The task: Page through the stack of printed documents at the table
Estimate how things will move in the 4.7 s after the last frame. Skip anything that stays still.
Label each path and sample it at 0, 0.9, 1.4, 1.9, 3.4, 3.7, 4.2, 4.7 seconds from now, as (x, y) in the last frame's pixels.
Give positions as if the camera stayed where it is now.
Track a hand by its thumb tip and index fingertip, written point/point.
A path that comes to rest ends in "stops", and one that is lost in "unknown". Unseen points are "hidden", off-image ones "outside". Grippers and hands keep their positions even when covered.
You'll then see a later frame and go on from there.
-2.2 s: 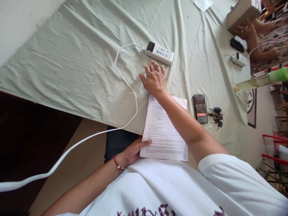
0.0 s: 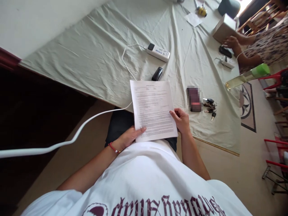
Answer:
stack of printed documents: (153, 111) (155, 111) (156, 110) (158, 110) (156, 109) (156, 109) (159, 111) (165, 114)
left hand: (147, 127)/(149, 125) (139, 119)/(141, 119) (136, 117)/(140, 118) (140, 120)/(141, 119) (140, 121)/(141, 119) (140, 120)/(140, 120) (138, 119)/(138, 119) (140, 120)/(140, 120)
right hand: (171, 111)/(171, 113) (171, 111)/(172, 112) (173, 111)/(172, 108) (178, 110)/(178, 110) (175, 110)/(179, 103) (174, 110)/(173, 109) (177, 113)/(176, 112) (188, 118)/(187, 114)

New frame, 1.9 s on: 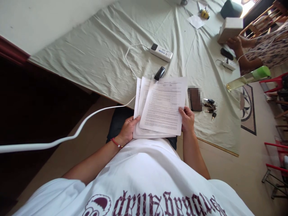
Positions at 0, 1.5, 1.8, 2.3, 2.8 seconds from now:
stack of printed documents: (160, 108) (158, 107) (158, 107) (161, 109) (167, 111)
right hand: (180, 108)/(180, 108) (176, 108)/(181, 102) (175, 109)/(174, 107) (179, 111)/(178, 110) (189, 116)/(189, 113)

